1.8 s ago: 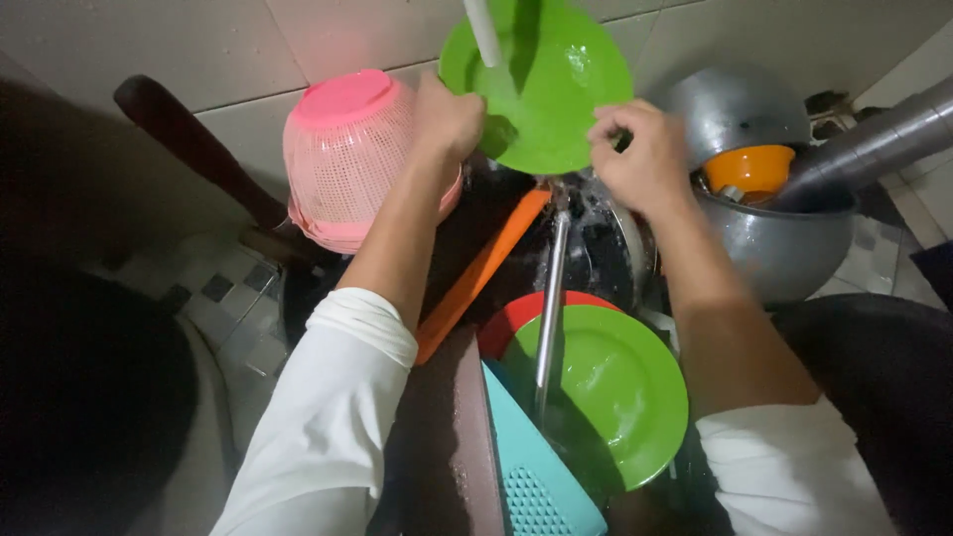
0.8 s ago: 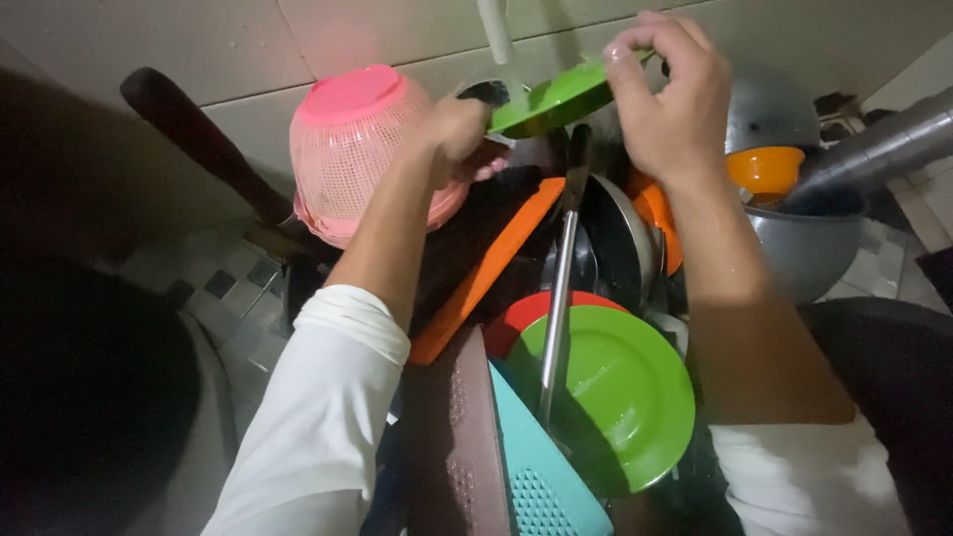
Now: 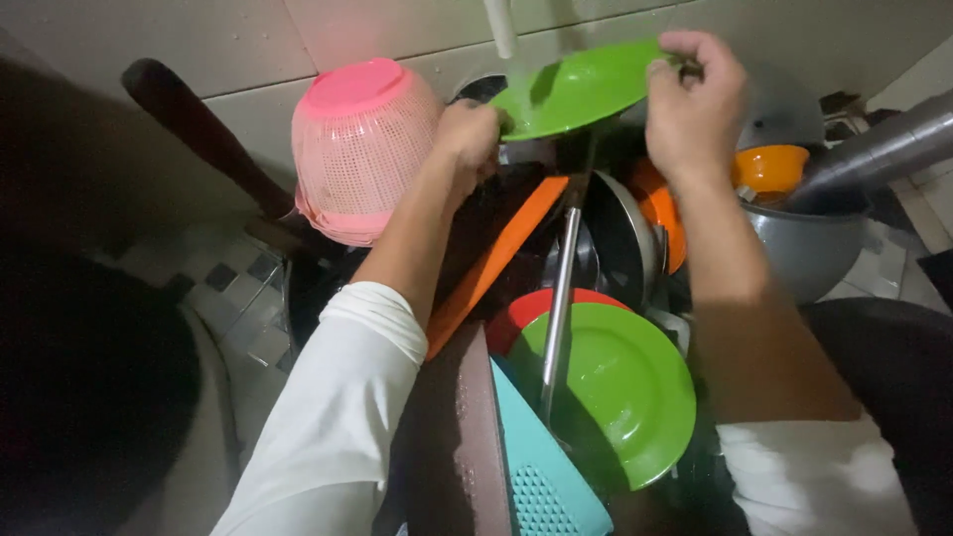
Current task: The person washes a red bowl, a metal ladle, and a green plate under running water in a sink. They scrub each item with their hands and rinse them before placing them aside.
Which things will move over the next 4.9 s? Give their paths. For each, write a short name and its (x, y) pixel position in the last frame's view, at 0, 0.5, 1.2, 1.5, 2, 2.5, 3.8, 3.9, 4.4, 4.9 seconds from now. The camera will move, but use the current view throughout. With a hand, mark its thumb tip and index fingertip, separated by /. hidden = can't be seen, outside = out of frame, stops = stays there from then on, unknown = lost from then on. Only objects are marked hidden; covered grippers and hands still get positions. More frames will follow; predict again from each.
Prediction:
green plastic plate: (581, 89) (529, 90) (502, 96) (519, 104) (550, 91) (601, 55) (689, 77) (695, 79) (542, 123) (538, 117)
left hand: (501, 128)/(505, 123) (475, 58)/(446, 31) (439, 40)/(410, 17) (445, 33)/(435, 26) (456, 83)/(462, 102) (512, 122)/(502, 96) (546, 133)/(543, 110) (546, 128)/(537, 113) (476, 78)/(476, 83) (459, 59)/(483, 94)
right hand: (660, 70)/(660, 40) (603, 149)/(599, 104) (562, 111)/(551, 127) (585, 108)/(575, 122) (622, 10)/(630, 97) (565, 115)/(624, 74) unknown

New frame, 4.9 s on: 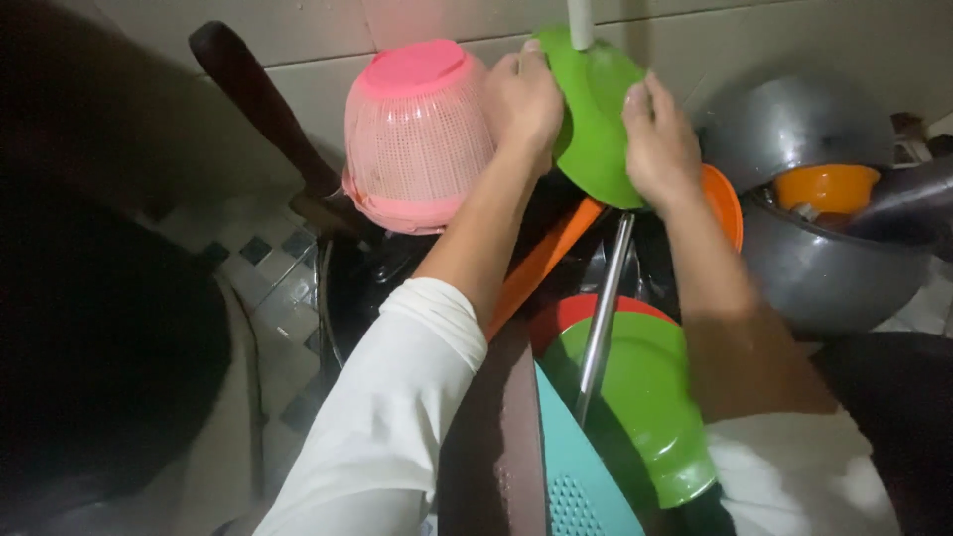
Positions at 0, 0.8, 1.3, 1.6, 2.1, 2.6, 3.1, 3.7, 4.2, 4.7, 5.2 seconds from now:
green plastic plate: (599, 116) (656, 115) (639, 119) (622, 114) (623, 110) (618, 111) (612, 161) (605, 113) (616, 121) (611, 116) (641, 135)
left hand: (523, 49)/(544, 87) (599, 120)/(572, 90) (609, 100)/(575, 67) (664, 152)/(645, 85) (650, 132)/(636, 76) (628, 121)/(590, 70) (568, 72)/(566, 117) (530, 89)/(548, 100) (527, 94)/(550, 103) (538, 137)/(531, 135) (592, 140)/(584, 136)
right hand: (629, 90)/(647, 80) (726, 140)/(723, 136) (728, 130)/(705, 128) (716, 125)/(691, 119) (710, 121)/(688, 120) (709, 124)/(684, 126) (697, 127)/(673, 129) (678, 126)/(675, 129) (707, 122)/(695, 120) (705, 114)/(684, 110) (683, 180)/(686, 183)

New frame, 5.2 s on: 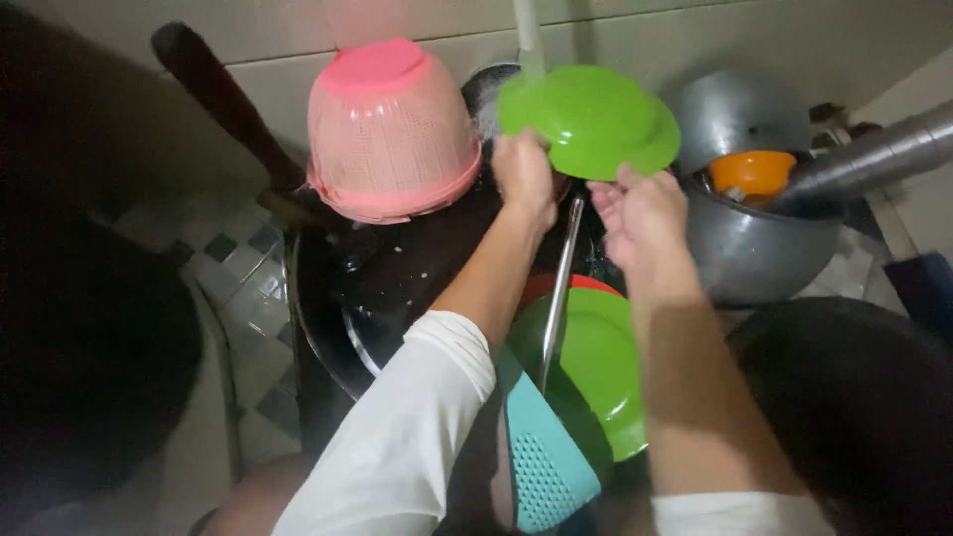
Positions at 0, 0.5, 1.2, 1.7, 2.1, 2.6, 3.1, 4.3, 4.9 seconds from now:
green plastic plate: (588, 122) (534, 91) (543, 103) (563, 115) (570, 114) (568, 123) (563, 115) (566, 111) (572, 114)
left hand: (545, 127)/(538, 123) (527, 106)/(524, 92) (481, 70)/(491, 74) (486, 75)/(500, 84) (507, 98)/(505, 94) (502, 86)/(510, 87) (504, 86)/(507, 87) (520, 93)/(522, 90) (506, 90)/(512, 90)
right hand: (625, 162)/(629, 166) (588, 150)/(584, 139) (613, 127)/(616, 120) (634, 133)/(630, 123) (633, 128)/(639, 126) (635, 139)/(635, 121) (628, 127)/(619, 116) (632, 129)/(633, 117) (648, 136)/(646, 119)

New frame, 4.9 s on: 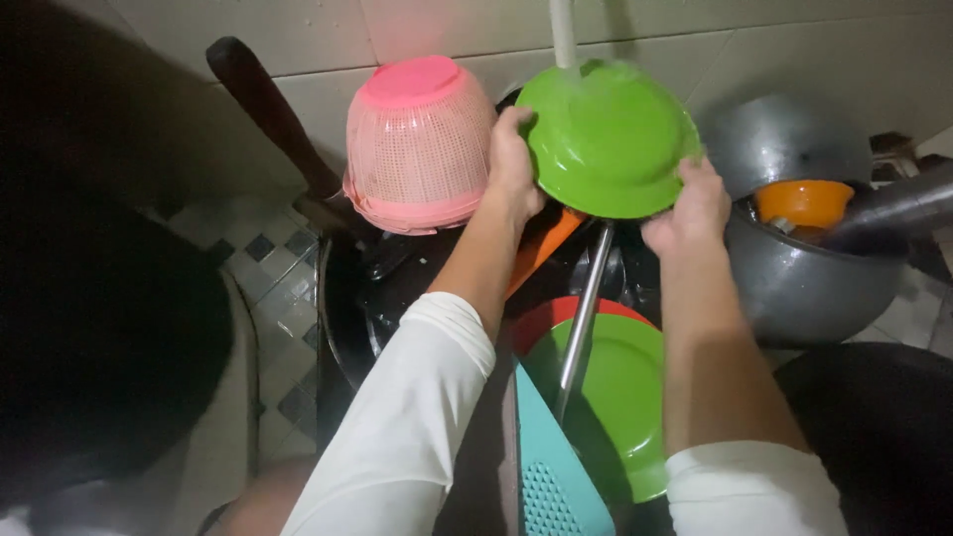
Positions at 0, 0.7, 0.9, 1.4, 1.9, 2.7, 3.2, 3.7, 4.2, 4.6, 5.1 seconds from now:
left hand: (540, 113)/(547, 114) (544, 122)/(541, 114) (541, 114)/(546, 112) (547, 119)/(548, 113) (544, 124)/(542, 117) (542, 108)/(550, 113) (538, 106)/(556, 102) (549, 117)/(545, 101) (540, 117)/(543, 120) (558, 122)/(554, 111) (557, 122)/(556, 116)
right hand: (687, 164)/(685, 147) (679, 146)/(668, 140) (688, 162)/(678, 153) (685, 158)/(683, 147) (680, 155)/(677, 142) (694, 152)/(692, 137) (696, 166)/(680, 143) (688, 144)/(674, 139) (679, 154)/(669, 149) (691, 147)/(671, 135) (676, 148)/(670, 138)

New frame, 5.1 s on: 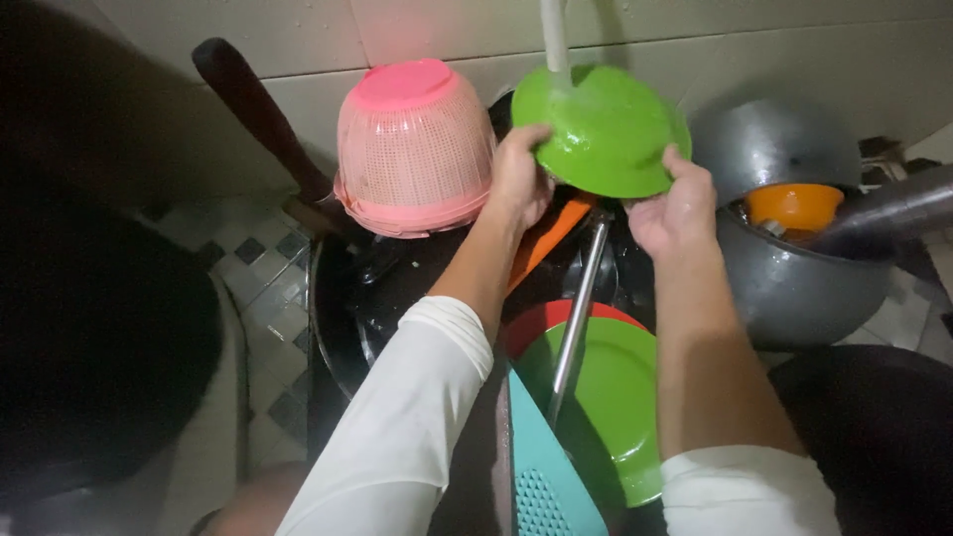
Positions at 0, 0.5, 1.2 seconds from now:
left hand: (550, 125)/(549, 119) (567, 128)/(557, 106) (524, 115)/(547, 114)
right hand: (668, 151)/(663, 141) (679, 155)/(669, 147) (678, 168)/(670, 143)

